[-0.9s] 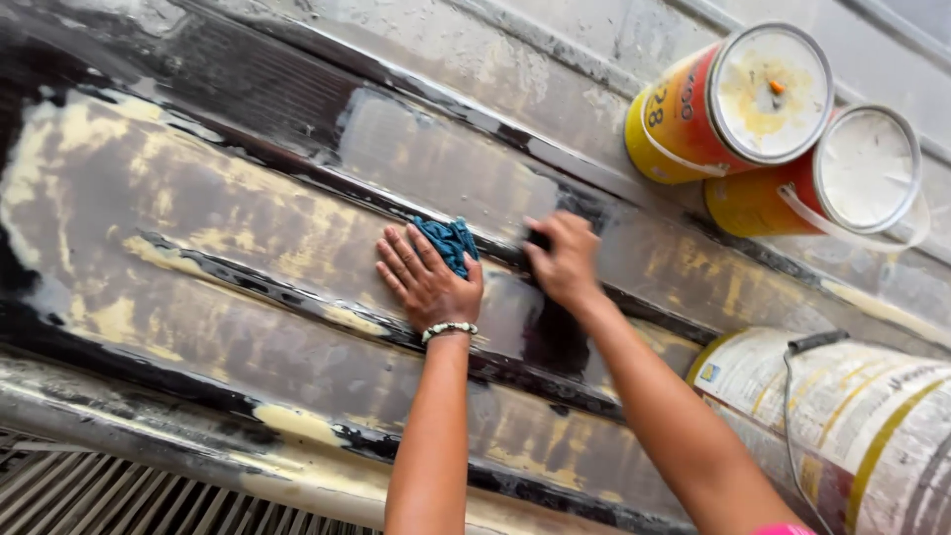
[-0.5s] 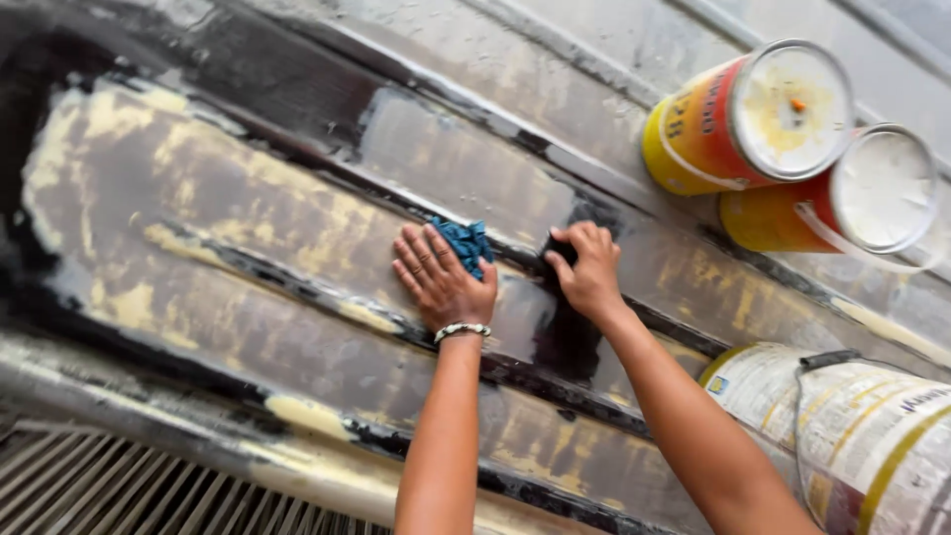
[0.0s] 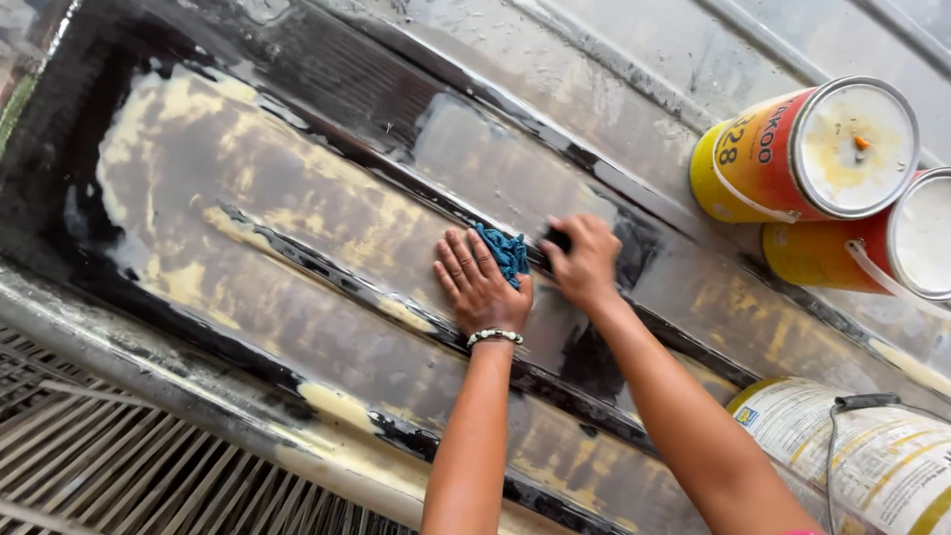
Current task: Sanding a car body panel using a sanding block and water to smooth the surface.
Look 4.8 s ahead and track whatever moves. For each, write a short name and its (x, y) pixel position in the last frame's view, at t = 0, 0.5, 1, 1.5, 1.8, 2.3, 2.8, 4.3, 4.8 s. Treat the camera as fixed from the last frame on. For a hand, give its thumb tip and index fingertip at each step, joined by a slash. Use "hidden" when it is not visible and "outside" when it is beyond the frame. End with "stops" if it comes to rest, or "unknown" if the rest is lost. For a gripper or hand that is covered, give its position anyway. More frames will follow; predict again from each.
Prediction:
blue cloth: (502, 253) (502, 249) (506, 250) (501, 243) (498, 244) (502, 251) (509, 257) (634, 286) (572, 305)
black sanding block: (557, 241) (528, 220) (587, 257) (572, 247) (503, 177) (545, 233) (602, 266) (602, 258) (645, 261)
left hand: (518, 273)/(466, 231) (521, 268)/(464, 229) (515, 263)/(461, 221) (512, 259)/(457, 218) (515, 256)/(454, 221) (514, 265)/(459, 224) (517, 270)/(464, 229) (655, 287)/(645, 270) (588, 341)/(596, 301)
right hand: (547, 249)/(556, 227) (512, 226)/(523, 206) (574, 263)/(581, 240) (563, 254)/(567, 230) (494, 188)/(498, 165) (550, 229)/(557, 209) (591, 269)/(611, 248) (598, 263)/(623, 245) (644, 255)/(651, 247)

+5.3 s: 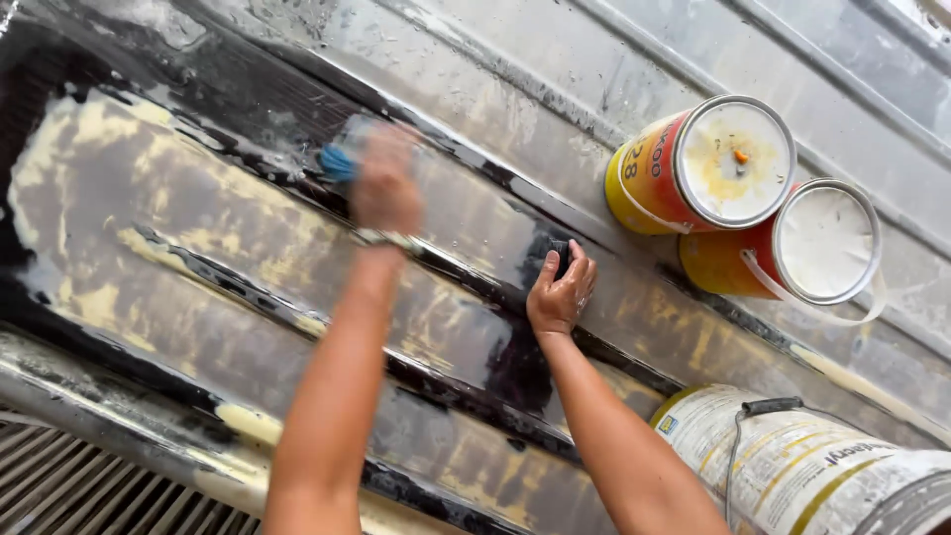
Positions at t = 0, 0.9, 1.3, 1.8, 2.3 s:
blue cloth: (342, 162) (544, 246) (338, 108) (444, 322) (444, 322)
black sanding block: (562, 260) (567, 262) (564, 263) (561, 261) (535, 259)
left hand: (393, 169)/(404, 128) (540, 266)/(572, 247) (331, 114)/(327, 83) (416, 224)/(371, 182) (420, 227)/(368, 184)
right hand: (552, 246)/(573, 237) (554, 248)/(570, 236) (551, 251)/(576, 238) (550, 252)/(574, 237) (525, 261)/(549, 237)

